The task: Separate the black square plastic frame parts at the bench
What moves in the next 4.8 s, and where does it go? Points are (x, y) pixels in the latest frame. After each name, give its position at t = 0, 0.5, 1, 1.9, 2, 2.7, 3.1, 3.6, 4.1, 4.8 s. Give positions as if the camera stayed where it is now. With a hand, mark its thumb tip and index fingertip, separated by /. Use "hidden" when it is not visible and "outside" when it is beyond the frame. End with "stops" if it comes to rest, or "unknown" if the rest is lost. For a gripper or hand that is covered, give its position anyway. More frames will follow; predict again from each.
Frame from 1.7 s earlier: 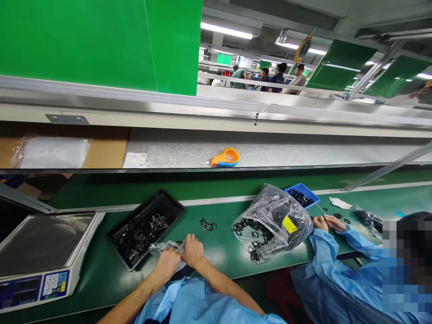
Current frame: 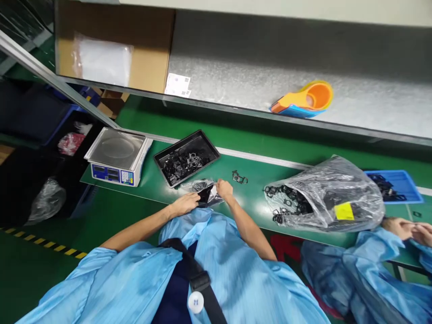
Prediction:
small clear bag of black parts: (204, 193) (202, 192) (217, 188) (265, 165) (266, 161) (236, 187) stops
bunch of black square plastic frames: (288, 201) (288, 201) (288, 201) (288, 201) (288, 201) (288, 201) (288, 201) (290, 212) (285, 210) (281, 207)
left hand: (196, 205)/(194, 208) (197, 204)/(194, 207) (201, 197)/(200, 198) (250, 171)/(252, 173) (250, 168)/(250, 170) (222, 195)/(224, 195) (242, 187)/(242, 177) (240, 197)/(241, 188) stops
right hand: (211, 189)/(214, 185) (209, 192)/(212, 189) (232, 184)/(235, 184) (272, 157)/(272, 158) (272, 156)/(269, 157) (268, 200)/(265, 195) (306, 196)/(313, 194) (294, 197)/(302, 194) (283, 195)/(287, 192) (284, 197)/(286, 195)

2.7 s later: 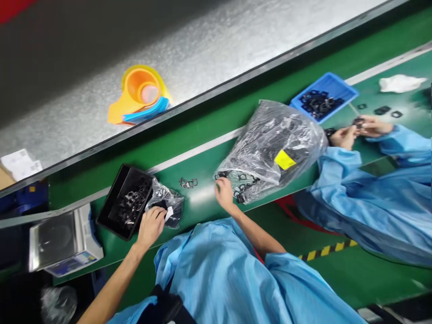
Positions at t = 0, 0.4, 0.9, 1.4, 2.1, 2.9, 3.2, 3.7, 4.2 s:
small clear bag of black parts: (165, 203) (164, 206) (164, 206) (164, 206) (164, 206) (169, 193) (170, 190) (176, 176) (174, 176)
bunch of black square plastic frames: (242, 185) (242, 185) (242, 182) (238, 182) (236, 180) (228, 184) (225, 187) (214, 193) (207, 194)
left hand: (162, 216)/(169, 212) (192, 186)/(187, 175) (196, 195)/(194, 185) (195, 196)/(193, 184) (193, 198)/(193, 185) unknown
right hand: (215, 186)/(213, 182) (246, 158)/(254, 151) (236, 166)/(244, 157) (228, 170)/(233, 163) (230, 171)/(235, 165) (222, 176)/(228, 166) (217, 183)/(220, 173) (210, 196)/(211, 186) (207, 206)/(205, 194)

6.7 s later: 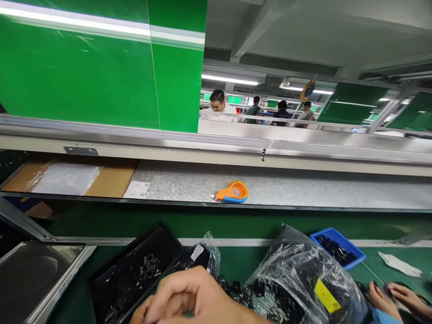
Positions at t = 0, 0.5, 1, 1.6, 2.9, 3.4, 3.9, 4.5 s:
thin black square plastic frame: hidden (139, 304) (129, 291) (145, 305) hidden (167, 323) (162, 301) (158, 303)
black square plastic frame: hidden hidden hidden outside hidden outside (171, 303) (160, 304)

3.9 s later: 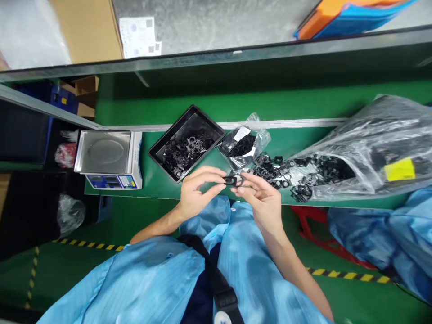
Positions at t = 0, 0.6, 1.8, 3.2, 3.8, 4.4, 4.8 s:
thin black square plastic frame: (229, 180) (224, 180) (219, 186) (228, 194) (225, 196) (227, 202) (227, 206)
black square plastic frame: (238, 181) (227, 180) (221, 188) (229, 195) (228, 197) (229, 203) (229, 208)
left hand: (225, 185)/(224, 183) (219, 182)/(220, 179) (216, 187)/(216, 188) (220, 195)/(226, 196) (224, 199)/(223, 193) (223, 204)/(226, 200) (222, 210)/(227, 209)
right hand: (237, 186)/(239, 173) (228, 186)/(229, 173) (220, 194)/(222, 186) (231, 190)/(232, 185) (230, 195)/(229, 194) (231, 201)/(229, 199) (236, 206)/(230, 207)

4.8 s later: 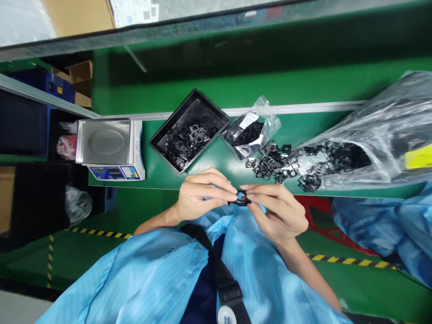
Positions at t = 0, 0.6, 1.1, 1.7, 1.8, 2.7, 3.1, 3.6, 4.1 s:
thin black square plastic frame: (238, 197) (238, 192) (238, 182) (234, 193) (233, 193) (232, 186) (236, 188) (238, 185) (234, 184)
black square plastic frame: (240, 199) (240, 194) (240, 183) (235, 194) (235, 194) (234, 187) (237, 189) (240, 185) (234, 185)
left hand: (234, 202)/(240, 200) (234, 195)/(233, 190) (232, 187)/(235, 190) (234, 190)/(234, 188) (234, 191)/(233, 189) (226, 188)/(225, 183) (233, 190)/(233, 189) (236, 183)/(235, 182) (230, 191)/(232, 189)
right hand: (247, 197)/(242, 198) (241, 194)/(240, 190) (240, 186)/(239, 185) (235, 194)/(227, 196) (235, 194)/(227, 197) (235, 189)/(232, 191) (235, 190)/(230, 194) (239, 185)/(240, 197) (233, 189)/(232, 189)

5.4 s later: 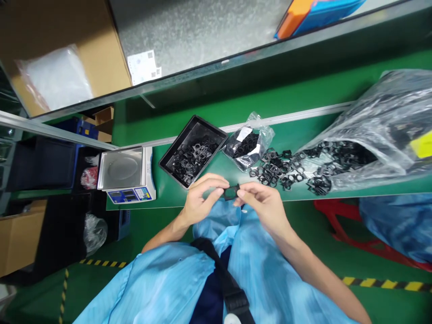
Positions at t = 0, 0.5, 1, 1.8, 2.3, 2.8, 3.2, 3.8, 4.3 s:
left hand: (224, 190)/(228, 189) (228, 193)/(228, 190) (231, 192)/(229, 191) (230, 190)/(231, 191) (233, 190)/(232, 190) (234, 193)/(233, 193) stops
right hand: (237, 190)/(237, 193) (238, 195)/(240, 188) (235, 194)/(239, 198) (235, 191)/(242, 197) (238, 191)/(245, 196) (238, 190)/(245, 196) (238, 190)/(245, 198) (237, 191)/(245, 197) (237, 191)/(244, 195)

